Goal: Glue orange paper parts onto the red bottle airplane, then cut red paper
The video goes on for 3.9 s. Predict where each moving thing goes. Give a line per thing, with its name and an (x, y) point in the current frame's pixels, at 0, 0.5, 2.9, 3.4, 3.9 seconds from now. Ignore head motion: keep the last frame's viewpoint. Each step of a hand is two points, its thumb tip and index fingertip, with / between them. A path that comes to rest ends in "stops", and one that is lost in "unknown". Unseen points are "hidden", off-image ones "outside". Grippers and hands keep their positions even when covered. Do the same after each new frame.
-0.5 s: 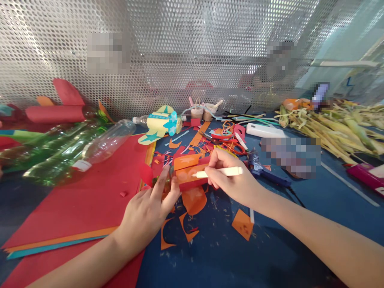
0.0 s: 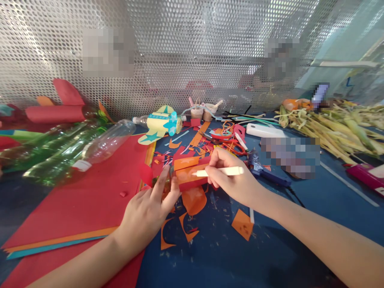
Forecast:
white marker pen: (218, 172) (219, 172) (218, 172) (219, 171) (255, 141)
right hand: (206, 170)/(215, 172) (207, 170)/(215, 172) (205, 170)/(214, 172) (207, 169)/(215, 172) (241, 135)/(246, 144)

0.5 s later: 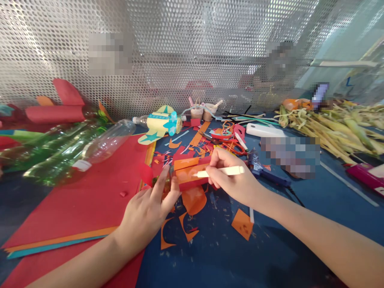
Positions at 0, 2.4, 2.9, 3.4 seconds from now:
white marker pen: (219, 172) (218, 172) (219, 171) (255, 140)
right hand: (207, 170)/(215, 172) (205, 170)/(214, 172) (207, 169)/(215, 171) (241, 134)/(246, 144)

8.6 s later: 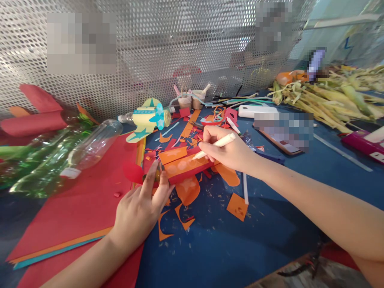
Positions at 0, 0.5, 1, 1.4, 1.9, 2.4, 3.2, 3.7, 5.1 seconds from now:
left hand: (168, 185)/(165, 174) (168, 185)/(166, 175) (168, 186)/(170, 168) (167, 185)/(166, 174) (168, 185)/(167, 172) (168, 184)/(166, 175) (169, 185)/(165, 175) (168, 185)/(165, 174) (168, 185)/(166, 172)

